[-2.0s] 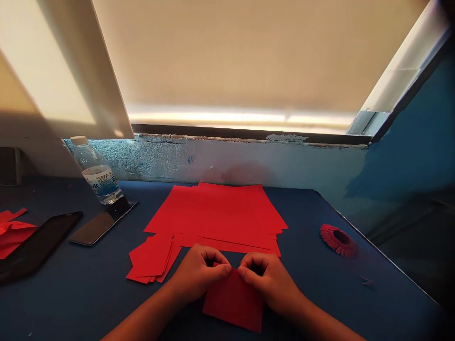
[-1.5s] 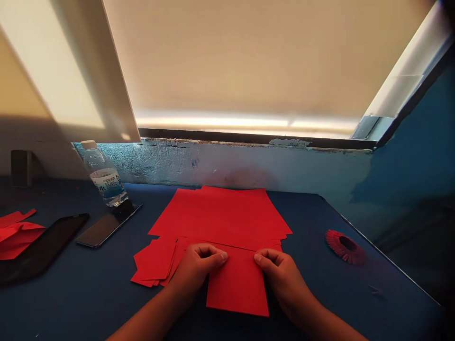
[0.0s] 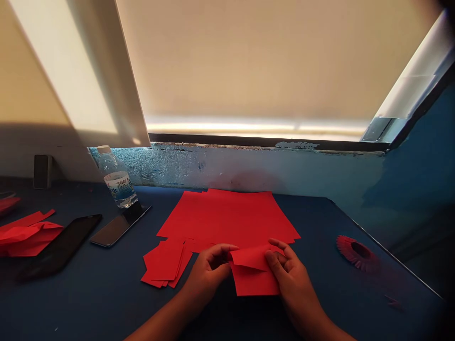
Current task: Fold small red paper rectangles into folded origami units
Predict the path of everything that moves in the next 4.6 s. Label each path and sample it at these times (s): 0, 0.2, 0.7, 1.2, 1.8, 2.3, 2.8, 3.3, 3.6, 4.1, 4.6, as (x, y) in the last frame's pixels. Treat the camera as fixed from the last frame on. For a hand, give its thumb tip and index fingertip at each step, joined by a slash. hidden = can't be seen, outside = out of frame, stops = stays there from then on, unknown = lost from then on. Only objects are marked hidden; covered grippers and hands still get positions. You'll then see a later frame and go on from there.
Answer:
small red paper rectangle: (255, 271) (254, 274) (242, 274) (247, 266) (247, 266) (245, 263) (245, 261) (249, 270) (249, 299) (252, 312) (251, 306)
left hand: (235, 264)/(240, 250) (237, 261)/(238, 247) (225, 242)/(222, 233) (233, 252)/(223, 228) (237, 268)/(240, 247) (237, 262)/(235, 240) (237, 262)/(238, 245) (240, 261)/(240, 258) (242, 271)/(242, 271) (246, 278)/(248, 287) (243, 273)/(241, 283)
right hand: (270, 249)/(268, 239) (271, 249)/(268, 241) (256, 265)/(266, 233) (257, 267)/(254, 248) (256, 269)/(255, 244) (255, 269)/(256, 243) (257, 267)/(254, 244) (260, 267)/(263, 268) (258, 272)/(257, 263) (251, 277)/(255, 273) (254, 274)/(267, 275)

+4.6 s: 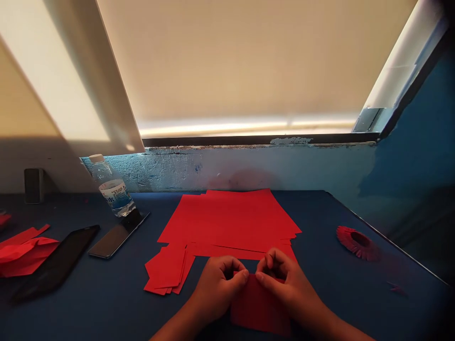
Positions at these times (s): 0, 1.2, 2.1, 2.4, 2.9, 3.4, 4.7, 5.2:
small red paper rectangle: (257, 305) (259, 286) (243, 283) (251, 297) (257, 272) (261, 271) (243, 263) (252, 266)
left hand: (247, 273)/(246, 283) (229, 251)/(230, 256) (234, 261)/(232, 269) (248, 273)/(251, 278) (234, 253)/(235, 262) (242, 262)/(240, 258) (225, 245)/(226, 235) (235, 256)/(240, 244)
right hand: (258, 273)/(271, 273) (261, 258)/(267, 256) (267, 250)/(269, 241) (258, 268)/(258, 259) (268, 249)/(271, 245) (271, 246)/(271, 242) (260, 266)/(253, 249) (263, 260)/(266, 251)

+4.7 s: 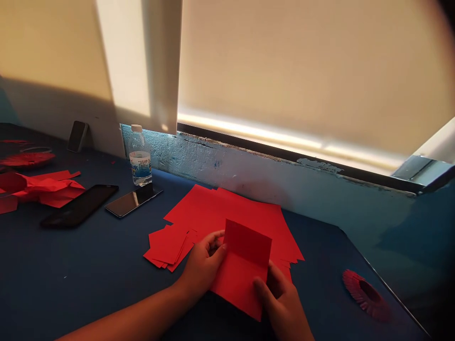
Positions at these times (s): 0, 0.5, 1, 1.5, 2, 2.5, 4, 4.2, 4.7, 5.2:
small red paper rectangle: (242, 266) (249, 272) (248, 280) (246, 302) (245, 313) (259, 295) (242, 287) (246, 295) (245, 312) (250, 308)
left hand: (228, 243)/(230, 234) (235, 256)/(242, 247) (240, 262)/(239, 257) (245, 275)/(245, 273) (245, 282)/(246, 288) (235, 253)/(232, 261) (231, 258)/(226, 264) (237, 265)/(232, 272) (246, 281)/(247, 289) (243, 278)/(241, 290)
right hand: (259, 275)/(254, 257) (262, 271)/(266, 263) (259, 272)/(259, 270) (258, 276)/(256, 271) (250, 281)/(249, 282) (263, 266)/(265, 267) (271, 261)/(273, 254) (266, 263)/(265, 254) (254, 277)/(256, 268) (259, 270)/(268, 266)

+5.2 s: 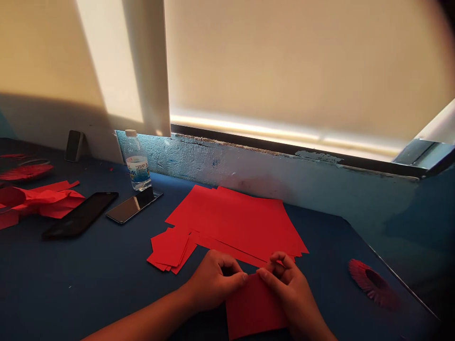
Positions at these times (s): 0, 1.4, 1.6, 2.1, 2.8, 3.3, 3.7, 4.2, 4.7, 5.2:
small red paper rectangle: (255, 306) (261, 282) (259, 280) (256, 275) (255, 283) (250, 268) (253, 267) (251, 274) (250, 294) (248, 303)
left hand: (246, 277)/(245, 288) (238, 252)/(234, 261) (243, 266)/(243, 238) (243, 261)/(246, 249) (245, 262)/(247, 266) (240, 251)/(233, 270) (243, 260)/(240, 239) (244, 260)/(244, 261) (252, 277)/(251, 276) (250, 277)/(248, 281)
right hand: (262, 267)/(271, 263) (273, 257)/(276, 253) (273, 256)/(278, 251) (265, 263)/(266, 252) (279, 266)/(269, 254) (266, 265)/(274, 245) (262, 267)/(263, 250) (261, 269)/(260, 268) (256, 281)/(251, 278) (258, 281)/(255, 292)

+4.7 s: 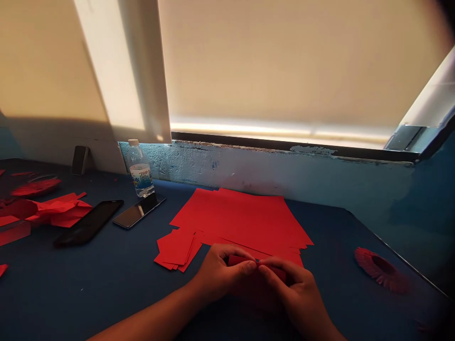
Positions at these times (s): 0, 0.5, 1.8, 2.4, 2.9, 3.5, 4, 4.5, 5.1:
small red paper rectangle: (256, 282) (255, 291) (253, 260) (266, 282) (255, 272) (250, 296) (252, 304) (252, 307) (254, 313)
left hand: (257, 264)/(257, 265) (255, 266)/(254, 271) (240, 239)/(240, 238) (248, 259)/(245, 252) (236, 242)/(230, 246) (238, 258)/(243, 262) (243, 269)/(246, 275) (248, 265)/(247, 276) (249, 269)/(243, 282)
right hand: (261, 268)/(257, 268) (263, 268)/(262, 281) (264, 265)/(266, 248) (273, 261)/(258, 247) (282, 254)/(279, 229) (265, 264)/(263, 242) (263, 267)/(259, 258) (262, 267)/(258, 263) (263, 269)/(256, 258)

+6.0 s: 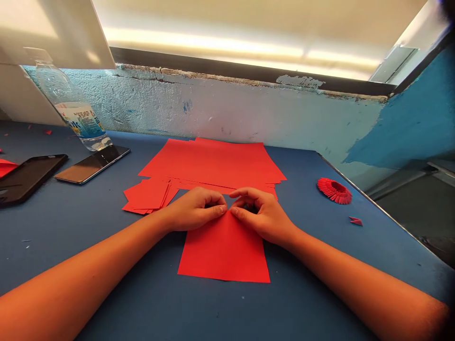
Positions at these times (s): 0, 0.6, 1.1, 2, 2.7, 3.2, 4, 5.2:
small red paper rectangle: (225, 248) (228, 249) (229, 249) (230, 238) (229, 236) (230, 229) (228, 194) (230, 200)
left hand: (225, 209)/(219, 218) (228, 212)/(221, 221) (230, 209)/(223, 219) (226, 204)/(210, 217) (227, 200)/(208, 211) (226, 198)/(212, 211) (215, 178)/(218, 179) (215, 180)/(213, 187)
right hand: (234, 210)/(229, 198) (234, 211)/(237, 199) (235, 208)/(247, 199) (239, 204)/(245, 196) (239, 202)/(246, 195) (240, 198)/(245, 189) (255, 182)/(263, 167) (258, 183)/(260, 173)

